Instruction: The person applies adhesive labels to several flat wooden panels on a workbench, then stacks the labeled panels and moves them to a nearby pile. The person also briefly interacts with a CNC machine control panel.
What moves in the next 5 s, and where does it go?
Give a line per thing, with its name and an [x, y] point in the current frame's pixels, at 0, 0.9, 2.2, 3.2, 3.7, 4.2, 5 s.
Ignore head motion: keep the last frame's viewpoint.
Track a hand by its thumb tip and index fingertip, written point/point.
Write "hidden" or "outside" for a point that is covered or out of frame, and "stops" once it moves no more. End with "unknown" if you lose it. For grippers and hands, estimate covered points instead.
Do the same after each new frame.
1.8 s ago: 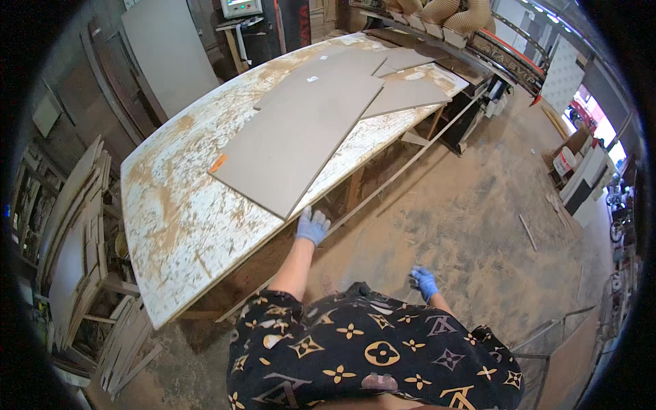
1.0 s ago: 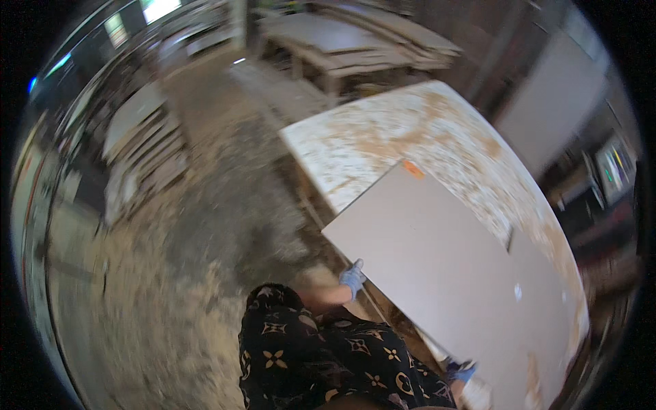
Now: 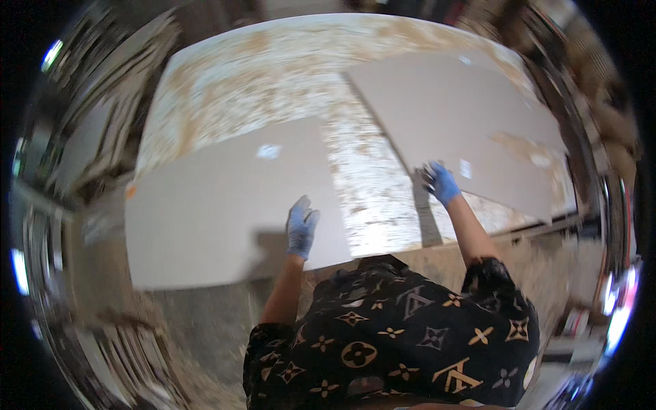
large grey panel with orange sticker: [231, 205] [231, 249] [231, 249] [231, 249] [231, 249] [231, 249] [154, 218]
large grey panel with white label: [441, 111] [443, 105] hidden [235, 175] [235, 175] [210, 167] [194, 170]
grey panel with corner holes: [502, 176] [502, 176] [502, 176] [462, 195] [298, 213] [225, 214] [221, 203]
left hand: [316, 212]/[306, 199] [363, 174]/[357, 172] [416, 160]/[408, 145] [423, 218]/[409, 215] [178, 250]/[170, 244] [214, 272]/[214, 270] [217, 258]/[228, 255]
right hand: [433, 165]/[428, 165] [465, 147]/[467, 152] [455, 258]/[451, 255] [483, 230]/[474, 229] [380, 252]/[375, 255] [267, 155]/[271, 139] [253, 129]/[267, 121]

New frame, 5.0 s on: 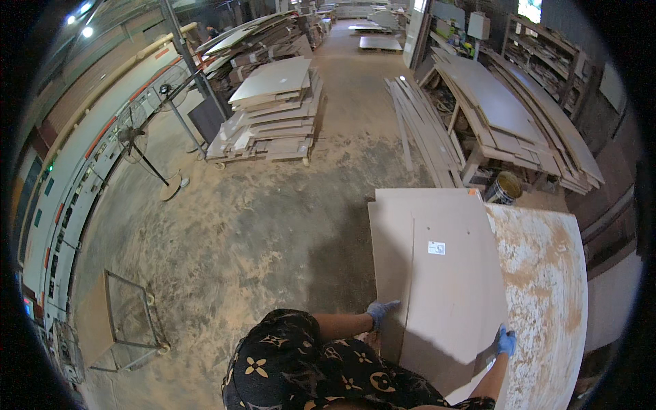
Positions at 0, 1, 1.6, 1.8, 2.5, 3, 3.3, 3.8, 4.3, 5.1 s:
large grey panel with orange sticker: [425, 197] [399, 200] [343, 165] [306, 147] [274, 79] [266, 73] [278, 62] hidden hidden hidden
large grey panel with white label: [477, 261] [453, 286] [413, 220] [372, 186] [312, 106] [304, 85] [301, 79] [297, 77] hidden hidden
grey panel with corner holes: [446, 297] [415, 306] [373, 248] [332, 215] [279, 125] [273, 99] [272, 89] [269, 83] [278, 82] hidden
left hand: [400, 299]/[396, 301] [354, 309]/[363, 310] [322, 271]/[335, 273] [291, 239]/[301, 247] [256, 145]/[261, 148] [248, 111]/[254, 117] [253, 87]/[256, 89] [256, 94]/[255, 89] [269, 86]/[273, 81] [326, 211]/[333, 217]
right hand: [505, 324]/[507, 332] [487, 325]/[488, 339] [457, 227]/[477, 241] [403, 183]/[427, 195] [331, 93]/[352, 98] [317, 78]/[328, 85] [300, 74]/[312, 75] [288, 80]/[292, 81] [285, 112]/[291, 117] [286, 239]/[292, 246]

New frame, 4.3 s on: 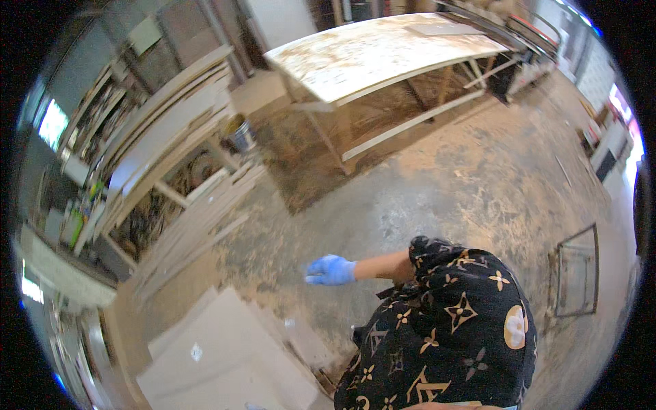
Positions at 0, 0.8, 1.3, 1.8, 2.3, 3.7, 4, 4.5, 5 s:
narrow grey labeled panel: [436, 30] [436, 30] [436, 30] [436, 30] [436, 30] [445, 42] [466, 54] [484, 59] [484, 59]
narrow grey labeled panel: [466, 30] [466, 30] [466, 30] [466, 30] [466, 30] [466, 38] [467, 39] [471, 50] [476, 52]
left hand: [256, 383]/[236, 385] [391, 153]/[389, 150] [456, 108]/[455, 109] [473, 90]/[471, 92] [464, 63]/[461, 63] [425, 48]/[418, 45] [438, 57]/[433, 57] [442, 53]/[436, 53] [471, 63]/[466, 60]
right hand: [310, 283]/[309, 277] [434, 162]/[431, 168] [488, 157]/[487, 158] [500, 103]/[497, 105] [495, 72]/[493, 74] [469, 48]/[468, 51] [467, 56]/[464, 57] [475, 57]/[472, 59] [494, 57]/[497, 56]

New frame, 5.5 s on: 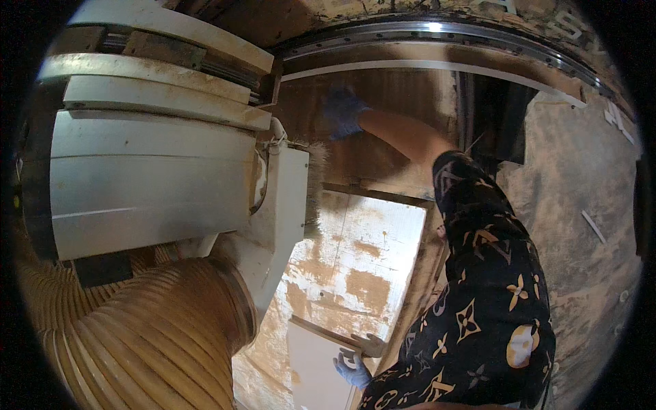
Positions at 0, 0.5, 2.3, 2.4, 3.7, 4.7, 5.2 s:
slim grey plank: hidden hidden [455, 108] [456, 109] [434, 261] [304, 320] [322, 361]
long thin wood strip: [434, 232] [434, 232] [417, 274] [417, 275] [405, 308] outside [373, 379]
small wood offcut: [330, 113] [449, 250] hidden hidden hidden hidden hidden
left hand: [357, 354]/[342, 355] [383, 348]/[365, 343] [412, 339]/[395, 332] [410, 338]/[393, 330] [398, 361]/[383, 355] outside outside
right hand: [335, 136]/[322, 108] [458, 276]/[443, 256] [455, 170]/[461, 157] [456, 170]/[464, 159] [448, 261]/[447, 253] [328, 401]/[322, 388] [469, 262]/[433, 268]

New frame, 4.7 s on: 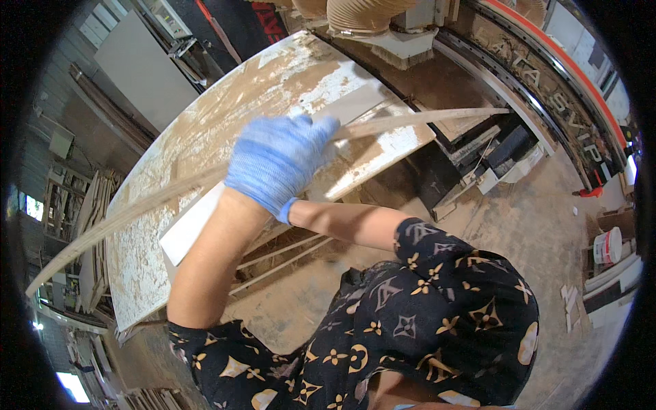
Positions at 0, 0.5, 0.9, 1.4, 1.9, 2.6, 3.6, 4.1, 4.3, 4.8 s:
slim grey plank: [328, 115] [237, 123] stops
long thin wood strip: [241, 164] [324, 202] [334, 200] [409, 246] [475, 310] [510, 281] [306, 154] [424, 137] [420, 121] [374, 110]
left hand: [329, 149]/[325, 126] [213, 253]/[203, 247] [145, 303]/[154, 296] [177, 217]/[182, 209] [354, 197]/[361, 215] [447, 189]/[436, 186] [390, 198]/[390, 190] [337, 219]/[337, 217] [323, 219]/[322, 216] [289, 213]/[289, 212]
right hand: [256, 191]/[258, 183] [462, 145]/[439, 139] [346, 186]/[340, 188] [401, 231]/[385, 233] [512, 317]/[502, 311] [497, 269]/[487, 268] [407, 200]/[412, 198] [457, 207]/[465, 207] [448, 180]/[454, 181] [407, 152]/[413, 149]

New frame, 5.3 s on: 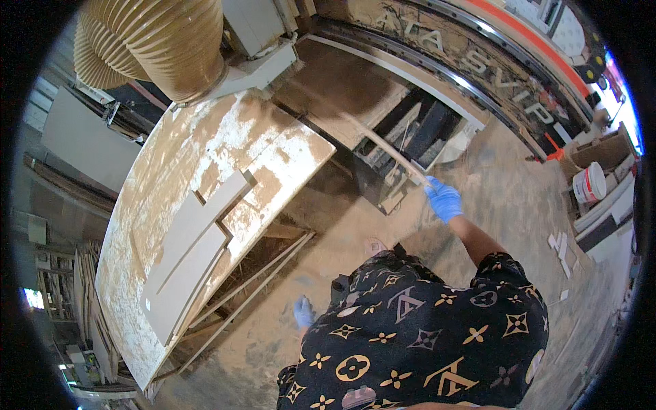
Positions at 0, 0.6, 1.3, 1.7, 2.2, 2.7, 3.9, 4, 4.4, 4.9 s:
long thin wood strip: [377, 140] [335, 101] [347, 67] [357, 82] [359, 101] [302, 150] [268, 143] [278, 132] [302, 114] [311, 120]
left hand: [307, 299]/[306, 296] [322, 298]/[325, 298] [364, 296]/[363, 295] [349, 301]/[352, 301] [341, 304]/[343, 303] [316, 313]/[318, 315] [318, 312]/[319, 311] [319, 313]/[320, 314] [328, 318]/[330, 319] [315, 309]/[317, 310]
right hand: [429, 189]/[431, 180] [366, 123]/[367, 114] [376, 85]/[382, 83] [385, 99]/[385, 95] [391, 130]/[389, 125] [343, 171]/[343, 162] [325, 170]/[321, 161] [329, 160]/[329, 155] [348, 154]/[345, 143] [359, 155]/[357, 145]

